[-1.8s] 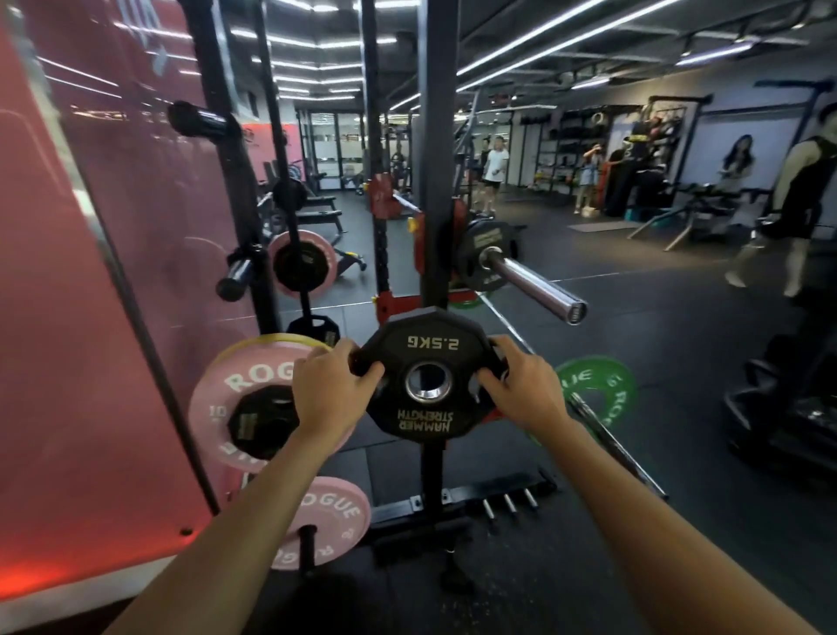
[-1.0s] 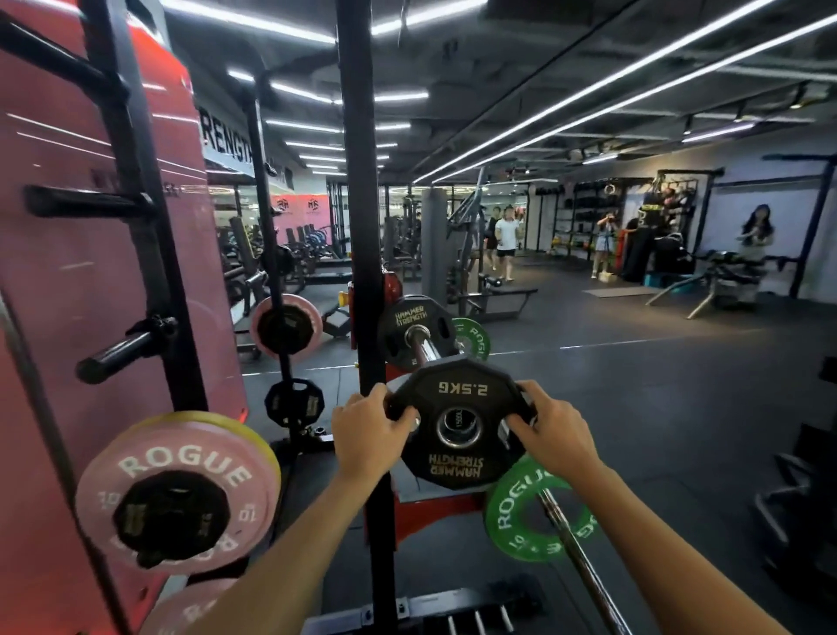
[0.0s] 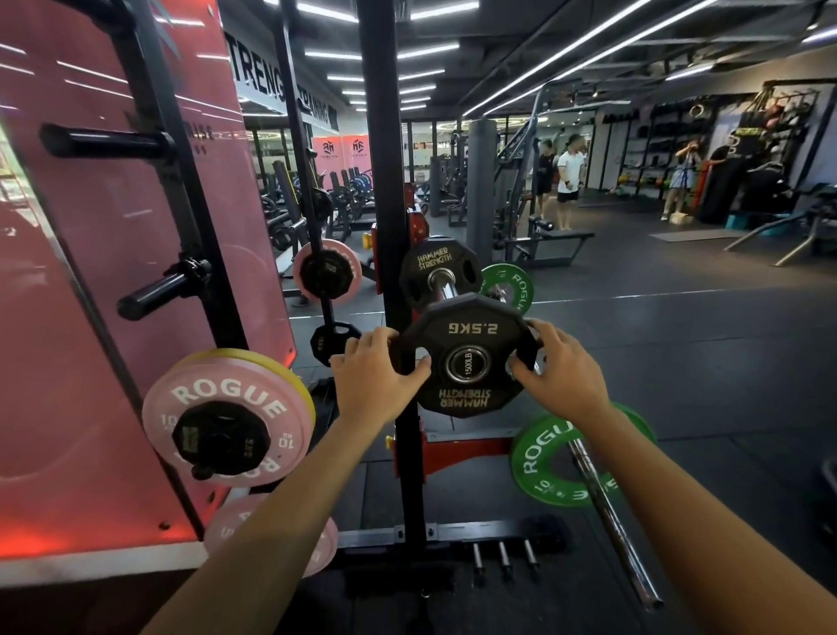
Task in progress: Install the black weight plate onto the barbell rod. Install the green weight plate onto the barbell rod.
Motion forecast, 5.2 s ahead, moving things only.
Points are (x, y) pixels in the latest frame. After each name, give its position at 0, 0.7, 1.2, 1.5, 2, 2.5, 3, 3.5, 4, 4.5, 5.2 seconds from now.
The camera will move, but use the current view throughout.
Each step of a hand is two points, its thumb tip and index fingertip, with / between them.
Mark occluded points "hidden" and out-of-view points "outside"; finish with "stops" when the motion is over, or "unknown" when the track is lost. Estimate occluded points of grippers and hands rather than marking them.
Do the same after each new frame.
black 2.5 kg weight plate: (467, 360) (460, 350) (451, 319) (446, 298) (445, 293) (438, 285) (438, 285) (438, 285) (438, 285) (438, 285) hidden
left hand: (429, 355)/(397, 338) (443, 338)/(411, 311) (433, 299)/(403, 288) (429, 281)/(399, 272) (427, 277)/(397, 265) (430, 314)/(399, 300) (447, 368)/(418, 347) (487, 413)/(454, 383) outside/(779, 418) outside (732, 268)/(706, 259)
right hand: (512, 357)/(528, 323) (499, 344)/(519, 305) (478, 303)/(494, 275) (466, 280)/(484, 262) (463, 276)/(484, 263) (481, 305)/(497, 284) (505, 359)/(516, 327) (553, 408)/(577, 368) outside outside (755, 263)/(761, 250)

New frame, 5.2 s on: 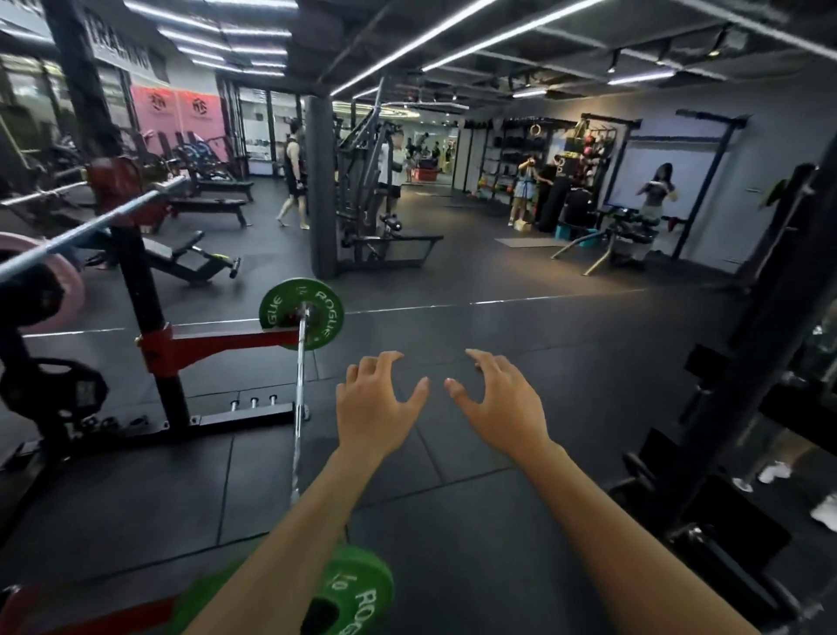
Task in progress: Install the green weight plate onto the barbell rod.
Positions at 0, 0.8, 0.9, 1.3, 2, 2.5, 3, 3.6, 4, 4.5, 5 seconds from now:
left hand: (426, 374)/(401, 351) (435, 268)/(417, 263) (427, 260)/(411, 255) (395, 232)/(382, 226) (350, 209)/(335, 207) (318, 200)/(304, 198) (303, 195)/(292, 194) (264, 189)/(254, 189) (233, 187)/(224, 187) (183, 185)/(174, 186) (125, 180)/(116, 180)
right hand: (451, 373)/(470, 343) (445, 262)/(449, 252) (437, 254)/(442, 244) (411, 227)/(414, 219) (357, 207)/(354, 200) (326, 198)/(322, 193) (307, 192)/(301, 188) (269, 188)/(263, 184) (236, 184)/(228, 181) (185, 181)/(174, 177) (126, 176)/(113, 172)

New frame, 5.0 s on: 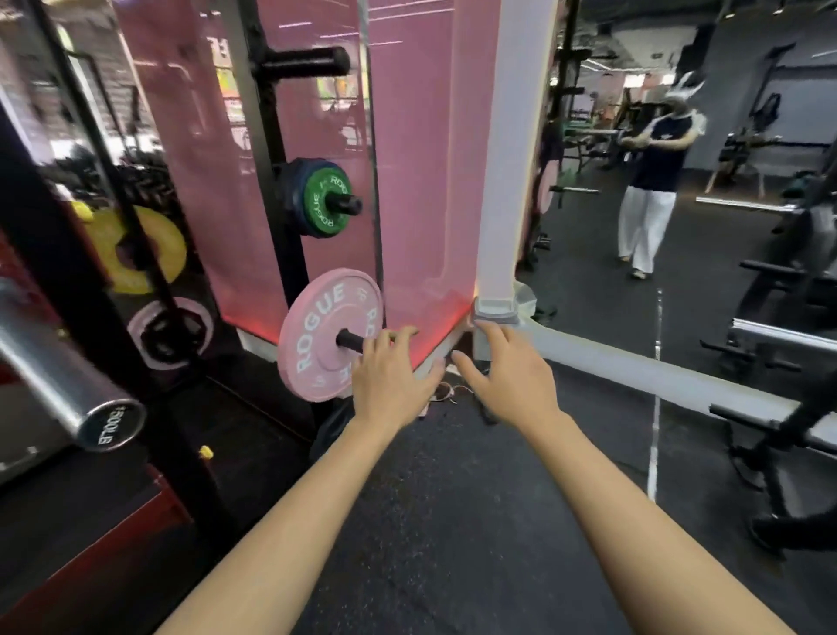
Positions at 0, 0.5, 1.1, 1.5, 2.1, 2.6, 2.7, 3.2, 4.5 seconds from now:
small green Rogue weight plate: (328, 202) (328, 202) (328, 202) (328, 199) (336, 199) (340, 202) (344, 203) (362, 212) (264, 353)
left hand: (440, 350)/(414, 328) (399, 280)/(374, 271) (339, 221)/(317, 215) (324, 208)/(303, 204) (337, 214)/(317, 208) (333, 206)/(319, 216) (335, 207)/(321, 215) (346, 218)/(337, 226) (241, 383)/(226, 409)
right hand: (459, 347)/(477, 316) (422, 271)/(427, 252) (375, 207)/(376, 200) (346, 191)/(351, 185) (353, 183)/(359, 187) (361, 195)/(357, 187) (364, 196)/(359, 187) (382, 202)/(383, 201) (292, 316)/(281, 308)

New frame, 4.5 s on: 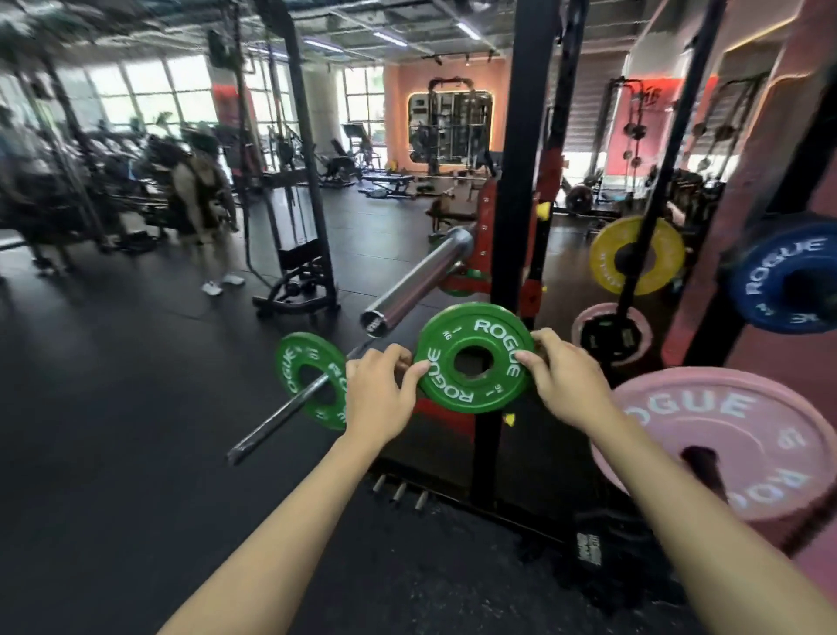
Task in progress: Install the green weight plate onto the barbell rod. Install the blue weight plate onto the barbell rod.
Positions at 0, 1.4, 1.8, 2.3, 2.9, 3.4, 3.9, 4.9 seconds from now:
small green Rogue weight plate: (473, 359) (423, 288) (447, 262) (463, 248) stops
left hand: (423, 358)/(409, 365) (388, 281)/(379, 281) (420, 255)/(409, 257) (438, 239)/(427, 241) (433, 239)/(421, 238) (401, 263)/(393, 256) (345, 308)/(339, 298) (781, 463)/(758, 419)
right hand: (517, 351)/(526, 340) (439, 276)/(456, 273) (465, 251)/(478, 250) (478, 234)/(491, 239) (471, 234)/(491, 231) (446, 263)/(467, 255) (402, 315)/(427, 303) outside

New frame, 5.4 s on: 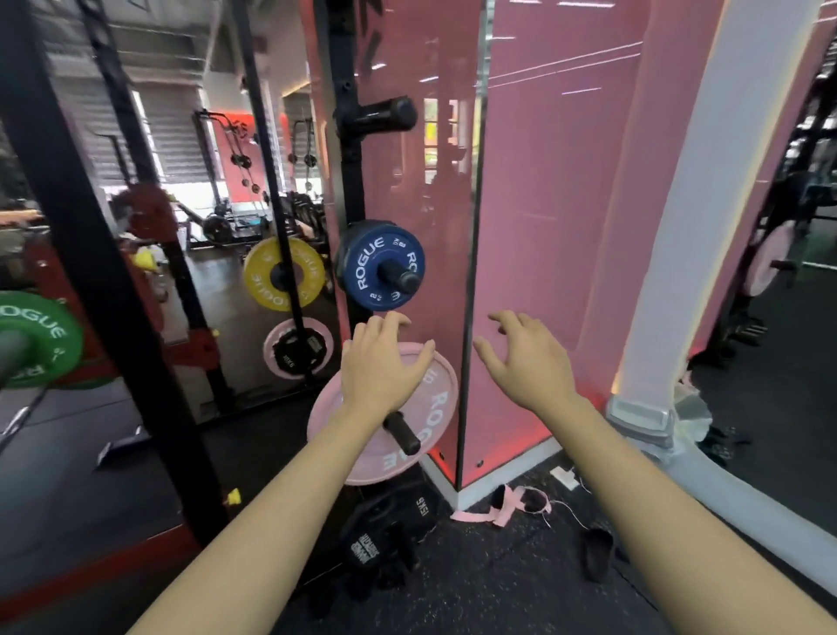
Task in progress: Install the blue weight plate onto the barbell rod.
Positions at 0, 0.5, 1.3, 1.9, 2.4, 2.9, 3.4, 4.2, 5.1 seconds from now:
blue Rogue weight plate: (385, 268) (385, 268) (379, 271) (381, 271) (392, 277) (400, 284) (419, 319) (42, 602) outside
left hand: (430, 341)/(408, 327) (414, 293)/(391, 287) (363, 277)/(339, 269) (365, 269)/(346, 275) (377, 271)/(348, 269) (386, 279)/(354, 279) (406, 314)/(367, 319) outside outside
right hand: (479, 336)/(494, 317) (464, 288)/(466, 273) (408, 257)/(419, 244) (409, 256)/(421, 246) (424, 262)/(433, 255) (433, 265)/(441, 263) (460, 296)/(466, 294) (139, 497)/(161, 453) outside

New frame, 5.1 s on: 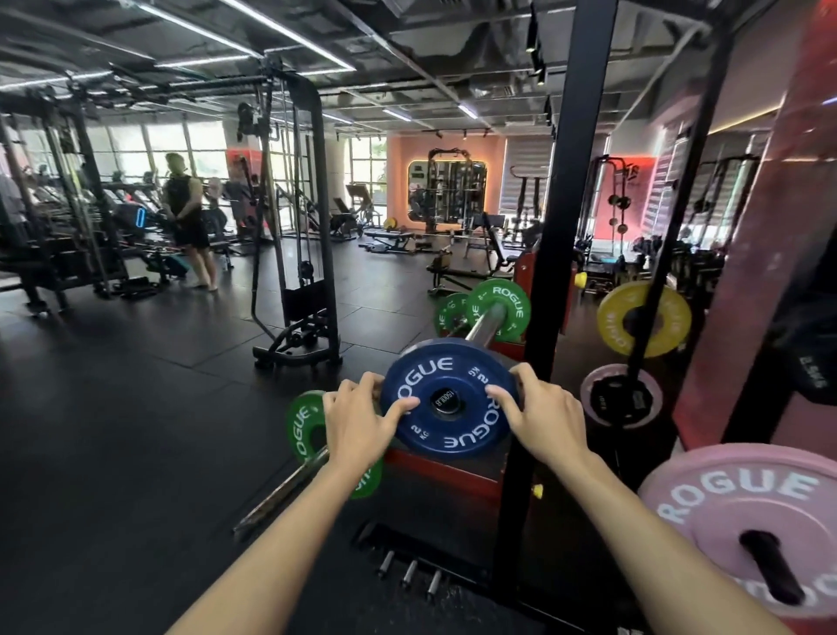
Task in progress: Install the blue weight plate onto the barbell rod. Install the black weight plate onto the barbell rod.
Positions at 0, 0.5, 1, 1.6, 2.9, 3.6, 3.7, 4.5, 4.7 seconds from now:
blue Rogue weight plate: (447, 398) (448, 388) (457, 375) (481, 336) (490, 309) (479, 313) stops
left hand: (416, 393)/(385, 387) (419, 380)/(395, 371) (430, 367)/(402, 355) (459, 330)/(437, 322) (475, 317)/(453, 309) (421, 376)/(404, 361) (408, 392)/(393, 374) (448, 505)/(444, 458) (572, 580)/(555, 512)
right hand: (489, 385)/(512, 378) (486, 376)/(513, 374) (493, 367)/(517, 354) (510, 329)/(532, 321) (516, 312)/(540, 312) (476, 393)/(498, 381) (463, 408)/(488, 394) (493, 536)/(556, 512) outside/(750, 625)

